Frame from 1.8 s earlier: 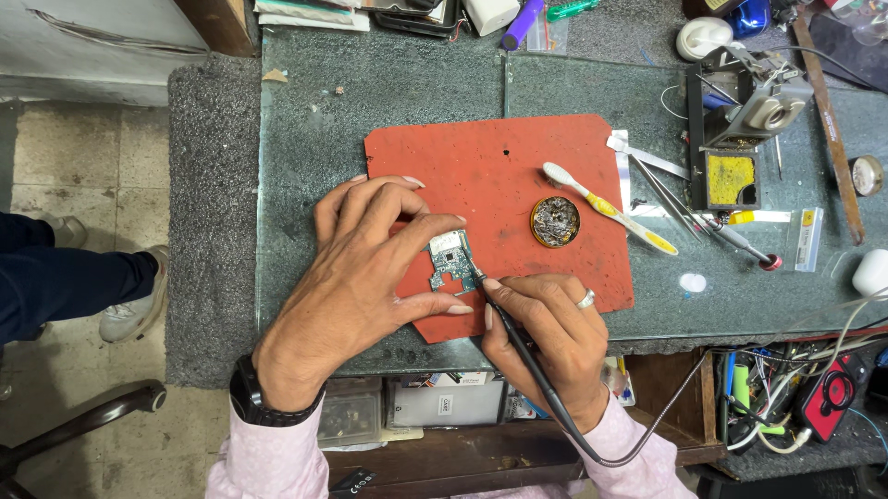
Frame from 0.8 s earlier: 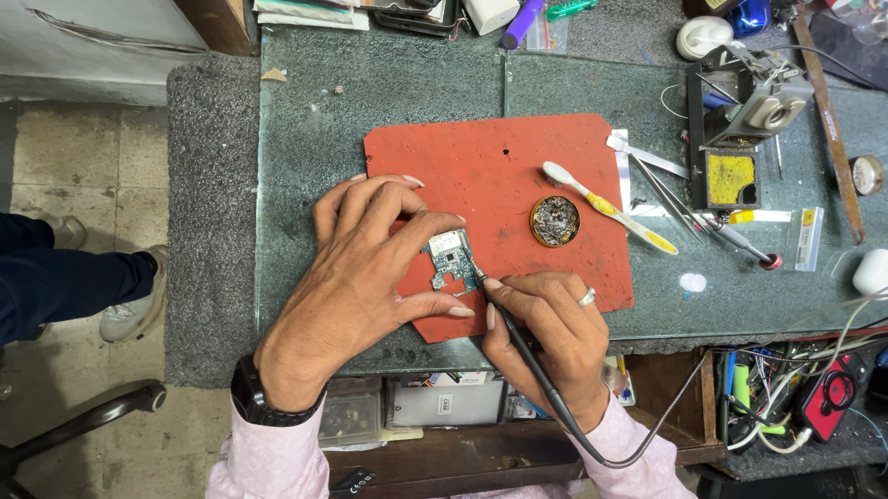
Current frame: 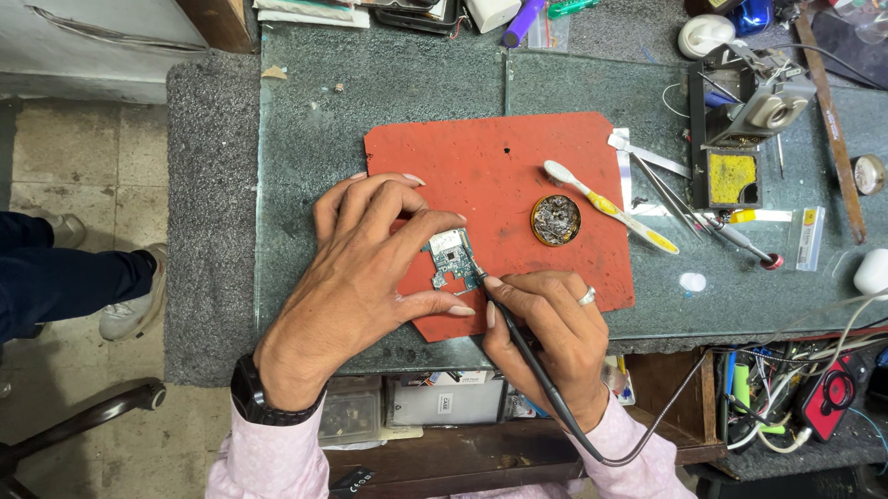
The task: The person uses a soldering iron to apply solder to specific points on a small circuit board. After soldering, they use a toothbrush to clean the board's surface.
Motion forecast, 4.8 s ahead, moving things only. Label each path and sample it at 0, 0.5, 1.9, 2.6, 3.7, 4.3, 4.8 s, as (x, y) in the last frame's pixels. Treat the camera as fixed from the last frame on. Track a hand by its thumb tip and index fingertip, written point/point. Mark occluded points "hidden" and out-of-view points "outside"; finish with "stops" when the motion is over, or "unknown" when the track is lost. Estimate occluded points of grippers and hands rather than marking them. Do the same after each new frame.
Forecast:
small circuit board: (452, 261) (451, 260) (457, 258) (454, 237) (451, 243) (456, 243) (459, 245)
black corded soldering iron: (524, 351) (530, 361) (615, 351) (622, 342) (613, 339) (549, 349) (542, 343)
left hand: (467, 324)/(458, 226) (467, 323)/(459, 228) (472, 316)/(457, 210) (420, 258)/(460, 197) (452, 283)/(448, 189) (437, 279)/(455, 195) (442, 281)/(460, 196)
right hand: (495, 305)/(496, 287) (499, 313)/(498, 294) (591, 276)/(589, 265) (580, 272)/(588, 260) (571, 272)/(579, 260) (513, 306)/(519, 289) (503, 301)/(510, 284)

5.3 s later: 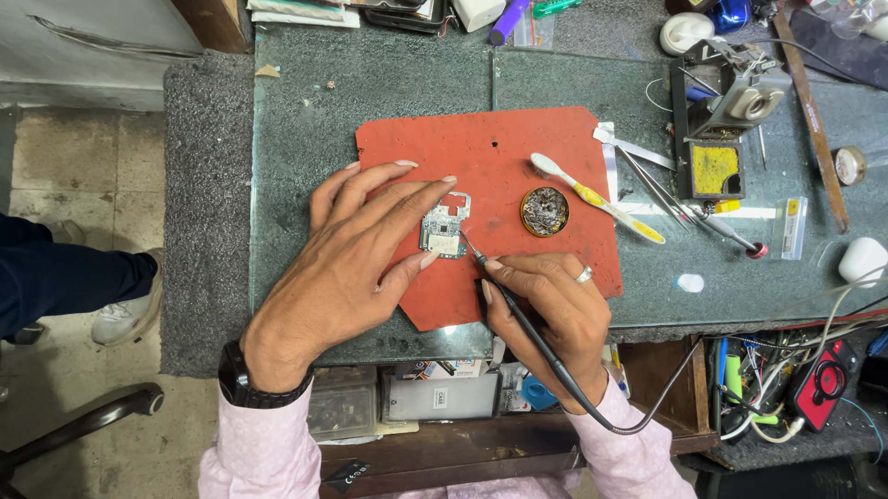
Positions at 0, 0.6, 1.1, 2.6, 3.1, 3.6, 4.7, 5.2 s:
right hand: (491, 285)/(495, 269) (491, 285)/(495, 269) (490, 284)/(494, 269) (492, 285)/(495, 270) (492, 287)/(494, 271) (496, 295)/(500, 280) (494, 301)/(497, 291) (494, 300)/(496, 290)

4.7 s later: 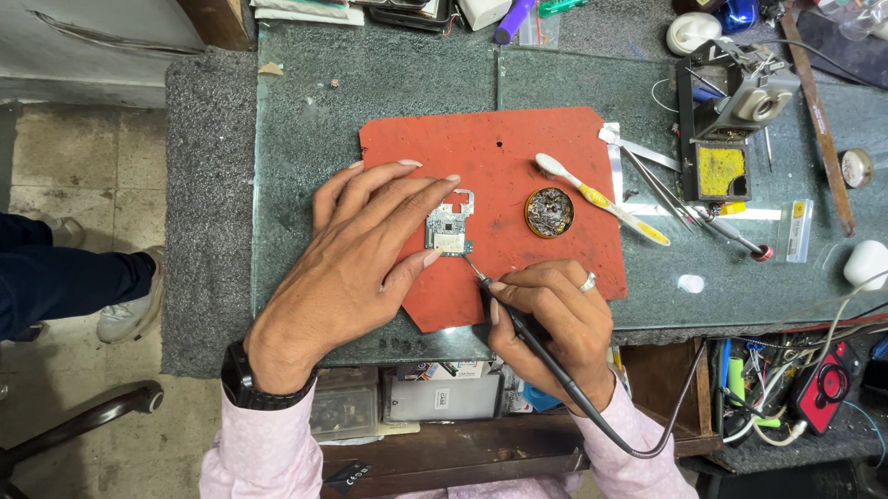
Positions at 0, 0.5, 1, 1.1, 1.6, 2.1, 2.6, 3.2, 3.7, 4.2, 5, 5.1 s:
left hand: (431, 261)/(447, 182) (431, 261)/(449, 181) (430, 261)/(448, 180) (432, 261)/(447, 181) (434, 260)/(449, 180) (431, 261)/(449, 180) (432, 261)/(449, 181) (432, 262)/(450, 181) (429, 261)/(450, 181) (429, 261)/(457, 198) (427, 258)/(461, 211) (429, 258)/(462, 211)

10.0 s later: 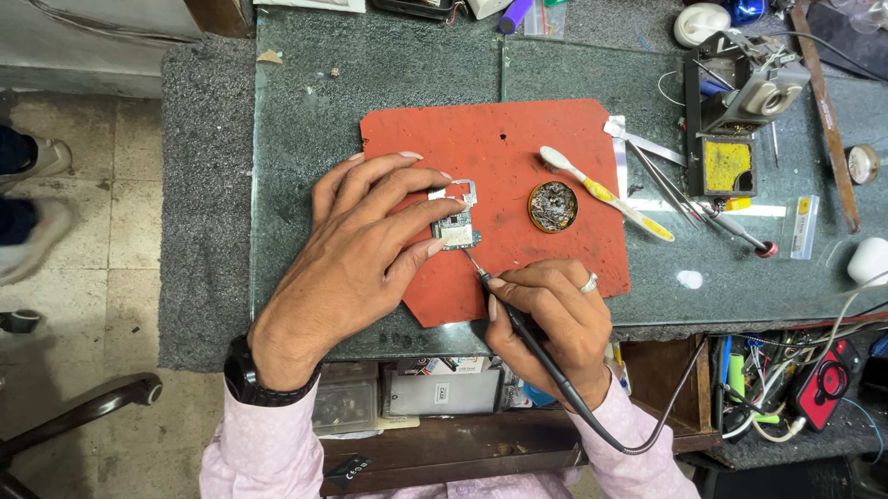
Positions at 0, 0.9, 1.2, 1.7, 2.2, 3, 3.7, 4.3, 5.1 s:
black corded soldering iron: (527, 337) (526, 337) (532, 339) (716, 272) (803, 109) (795, 103) stops
white and yellow toothbrush: (605, 194) (605, 194) (605, 194) (605, 194) (605, 194) (605, 194) (605, 194) (605, 194) (620, 177)
round gold tin of solder scraps: (552, 207) (552, 207) (552, 207) (552, 207) (552, 207) (552, 207) (552, 207) (552, 207) (573, 174)
left hand: (431, 249)/(462, 199) (431, 249)/(462, 199) (430, 247)/(459, 200) (428, 254)/(452, 195) (434, 251)/(459, 191) (439, 248)/(458, 188) (444, 247)/(460, 188) (448, 252)/(459, 187) (452, 258)/(452, 182)
right hand: (498, 298)/(500, 288) (496, 296)/(499, 287) (502, 299)/(506, 288) (693, 212)/(699, 218) (786, 89)/(803, 78) outside outside (627, 153)/(658, 114) (551, 203)/(608, 118)

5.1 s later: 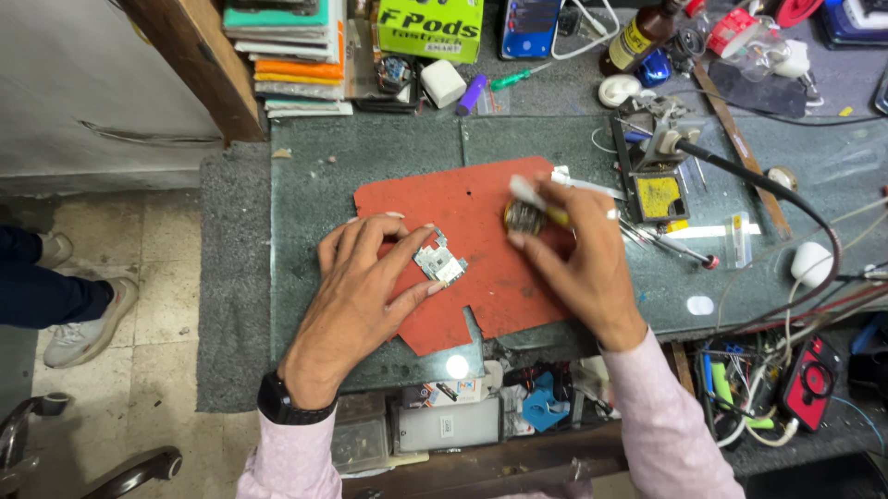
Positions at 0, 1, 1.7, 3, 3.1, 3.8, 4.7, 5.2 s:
small circuit board: (437, 259) (440, 277) stops
white and yellow toothbrush: (562, 216) (568, 207) (488, 263) (477, 273) (477, 268) (482, 261) (490, 259) (486, 273)
round gold tin of solder scraps: (523, 218) (525, 195) stops
left hand: (434, 295)/(428, 232) (438, 307)/(426, 250) (436, 307)/(421, 258) stops
right hand: (511, 242)/(541, 173) (591, 230)/(582, 210) (518, 267)/(497, 258) (492, 280)/(486, 274) (493, 274)/(488, 269) (497, 265)/(496, 262) (500, 270)/(499, 268) (503, 268)/(504, 266)

